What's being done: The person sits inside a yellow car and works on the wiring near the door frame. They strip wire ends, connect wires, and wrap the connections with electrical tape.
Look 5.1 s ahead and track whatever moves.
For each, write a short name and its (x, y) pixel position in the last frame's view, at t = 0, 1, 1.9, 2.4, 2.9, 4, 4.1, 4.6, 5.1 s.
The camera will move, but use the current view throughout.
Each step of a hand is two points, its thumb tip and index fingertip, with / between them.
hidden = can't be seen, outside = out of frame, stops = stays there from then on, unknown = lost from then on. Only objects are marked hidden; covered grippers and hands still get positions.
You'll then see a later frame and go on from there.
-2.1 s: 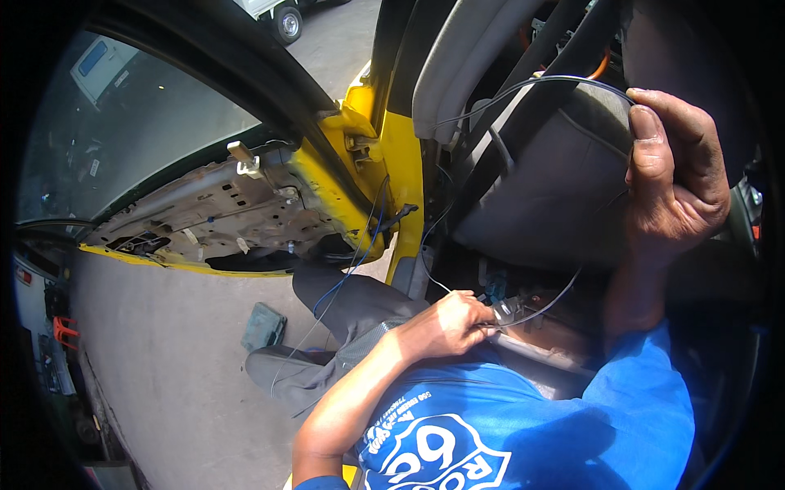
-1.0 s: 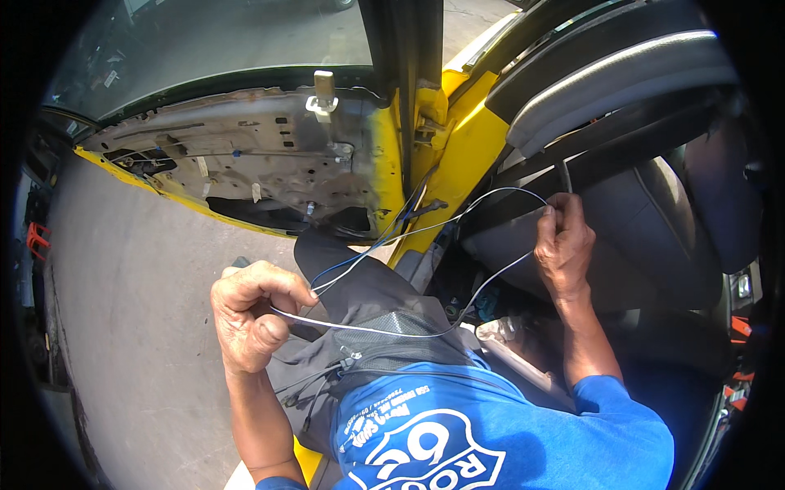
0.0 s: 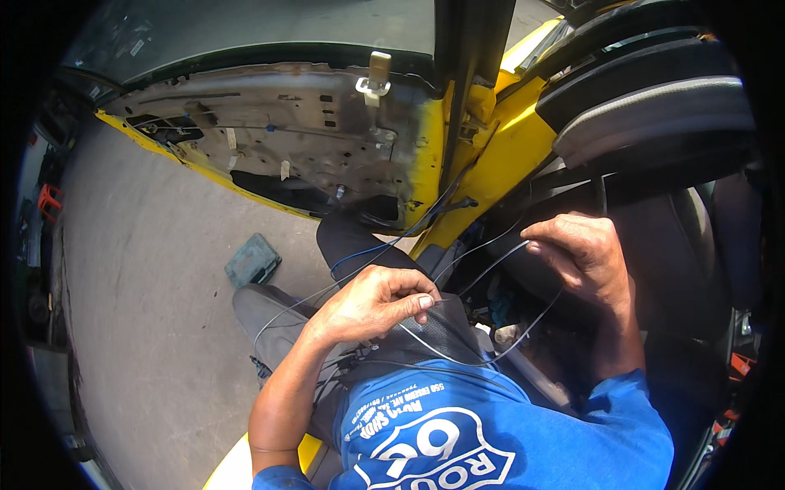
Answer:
long gray wire: (488, 363) (494, 258) (447, 267) (449, 279) (478, 279) (492, 273) (498, 261) (506, 327) (500, 307)
left hand: (433, 301)/(433, 303) (432, 276)/(434, 261) (296, 218)/(302, 200) (346, 227)/(353, 210) (386, 233)/(429, 217) (402, 235)/(426, 222) (391, 243)/(416, 228) (413, 318)/(437, 302) (402, 290)/(430, 271)
right hand: (531, 248)/(530, 235) (555, 248)/(558, 239) (578, 208)/(582, 211) (537, 202)/(540, 200) (535, 187)/(536, 182) (542, 189)/(526, 173) (543, 199)/(536, 181) (570, 196)/(568, 183) (535, 192)/(534, 181)

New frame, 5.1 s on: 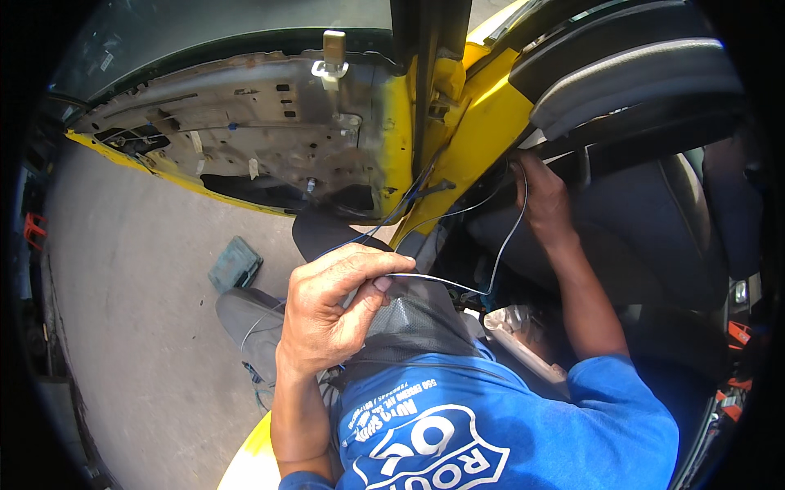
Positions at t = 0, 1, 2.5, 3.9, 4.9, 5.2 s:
long gray wire: (487, 293) (490, 268) (479, 254) (504, 160) (481, 188) (462, 185)
left hand: (379, 283)/(406, 261) (379, 251)/(401, 229) (402, 244)/(419, 238) (509, 168)/(497, 161) (481, 160)/(474, 147) (479, 167)/(469, 162)
right hand: (515, 169)/(513, 157) (518, 166)/(522, 162) (520, 166)/(512, 162) (501, 165)/(498, 158) (488, 189)/(490, 182) (439, 211)/(440, 205)

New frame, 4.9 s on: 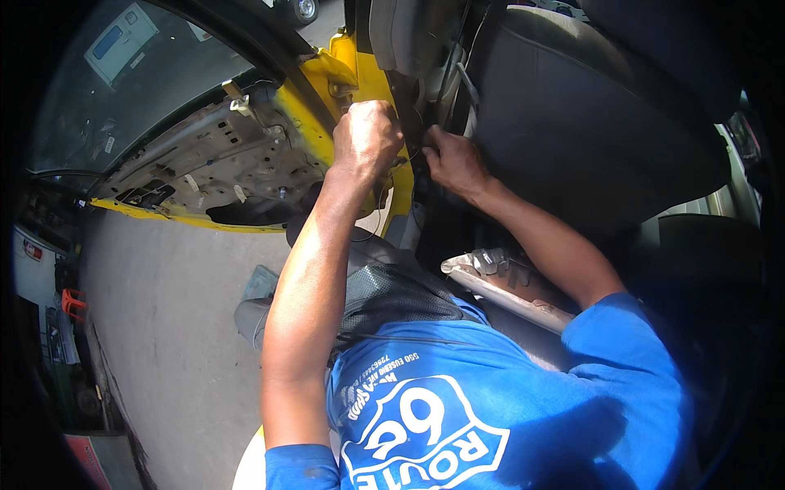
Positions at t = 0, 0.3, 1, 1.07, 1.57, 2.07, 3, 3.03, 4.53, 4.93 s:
long gray wire: (415, 149) (415, 157) (456, 189) (463, 192) (450, 191) (441, 185) (450, 187) (450, 187) (428, 205) (423, 206)
left hand: (393, 123)/(388, 116) (394, 129)/(388, 130) (400, 180)/(405, 179) (394, 186)/(395, 176) (407, 189)/(412, 199) (389, 178)/(400, 190) (431, 210)/(421, 212) (430, 214)/(420, 216) (414, 247)/(415, 244) (427, 218)/(433, 224)
right hand: (428, 149)/(430, 143) (416, 191)/(417, 187) (469, 267)/(468, 265) (473, 276)/(475, 274) (424, 210)/(427, 206) (421, 200)/(421, 197) (449, 303)/(454, 302) (449, 300)/(453, 300) (441, 127)/(450, 135) (428, 207)/(430, 212)

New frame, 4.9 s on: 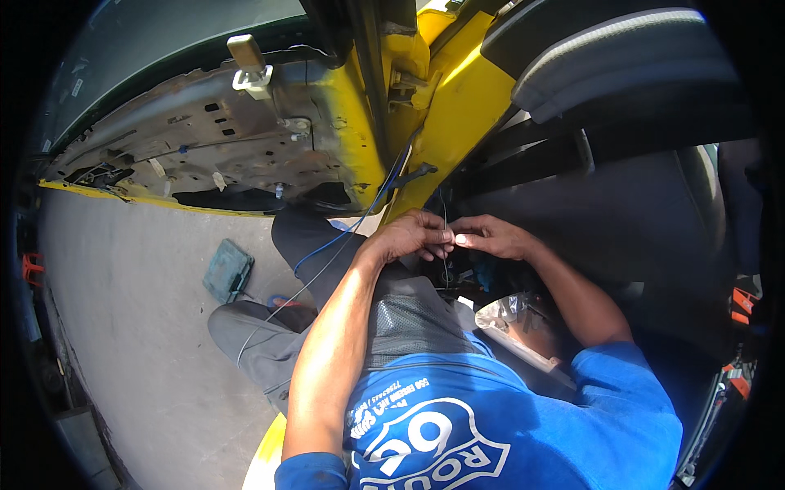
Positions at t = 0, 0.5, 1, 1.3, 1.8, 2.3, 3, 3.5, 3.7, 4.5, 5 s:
long gray wire: (445, 227) (434, 246) (431, 219) (435, 285) (393, 284) (377, 291) (351, 319) (337, 326) (339, 328) (305, 283) (302, 283)
long-nose pliers: hidden hidden hidden hidden hidden hidden (314, 241) (317, 252) (315, 260) (325, 262) (314, 270)
left hand: (449, 241)/(450, 246) (357, 219)/(353, 213) (489, 248)/(477, 217) (425, 294)/(427, 280) (354, 274)/(354, 274) (319, 277)/(328, 282) (310, 284)/(318, 275) (285, 284)/(287, 271) (288, 283)/(290, 272) (306, 287)/(298, 281) (295, 284)/(295, 276)
right hand: (456, 234)/(452, 234) (503, 260)/(504, 265) (475, 259)/(471, 254) (461, 281)/(445, 281) (465, 246)/(467, 241) (506, 264)/(509, 260) (336, 237)/(336, 269) (360, 279)/(307, 263) (366, 282)/(311, 271) (328, 280)/(341, 277) (329, 293)/(310, 275)

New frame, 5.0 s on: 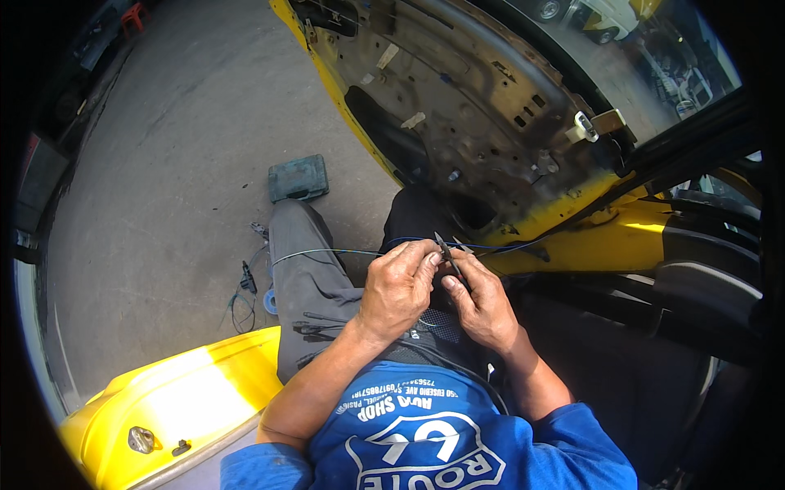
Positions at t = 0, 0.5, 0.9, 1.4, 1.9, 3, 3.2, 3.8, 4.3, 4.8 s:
long gray wire: (442, 257) (434, 260) (423, 306) (394, 283) (377, 281) (420, 319) (438, 317) (440, 331) (482, 321) (511, 309)
long-nose pliers: (449, 256) (441, 255) (426, 245) (387, 201) (370, 214) (522, 310) hidden hidden hidden hidden
left hand: (438, 254)/(439, 247) (433, 256)/(432, 246) (416, 247)/(416, 239) (374, 226)/(387, 235) (361, 220)/(355, 214) (363, 245)/(365, 240) (350, 229)/(369, 236) (345, 253)/(348, 240) (434, 233)/(438, 203) (511, 298)/(519, 297)
right hand: (446, 281)/(440, 256) (440, 279)/(441, 261) (430, 267)/(433, 262) (387, 212)/(412, 225) (370, 219)/(392, 225) (513, 328)/(513, 334) (489, 366)/(493, 363) (478, 314)/(481, 309) (501, 326)/(502, 323) (532, 308)/(534, 298)

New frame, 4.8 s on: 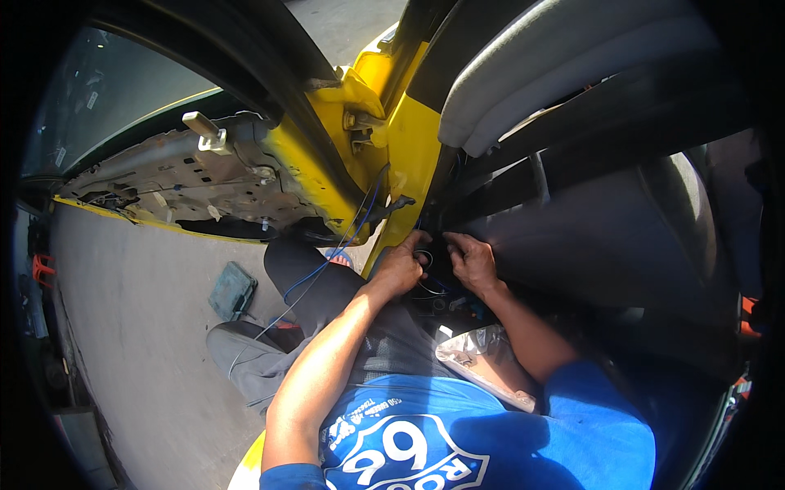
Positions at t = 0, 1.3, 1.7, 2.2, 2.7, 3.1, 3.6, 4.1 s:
long gray wire: (429, 267) (444, 246) (446, 254) (426, 248) (422, 249) stops
left hand: (419, 259)/(429, 250) (437, 247)/(440, 246) (446, 251)/(448, 247) (417, 239)/(423, 241) (421, 244)/(423, 245) (416, 243)/(419, 240) (414, 249)/(415, 241) (414, 249)/(417, 245)
right hand: (453, 246)/(447, 237) (450, 254)/(450, 250) (453, 249)/(452, 245) (430, 251)/(430, 241) (430, 251)/(427, 240) stops

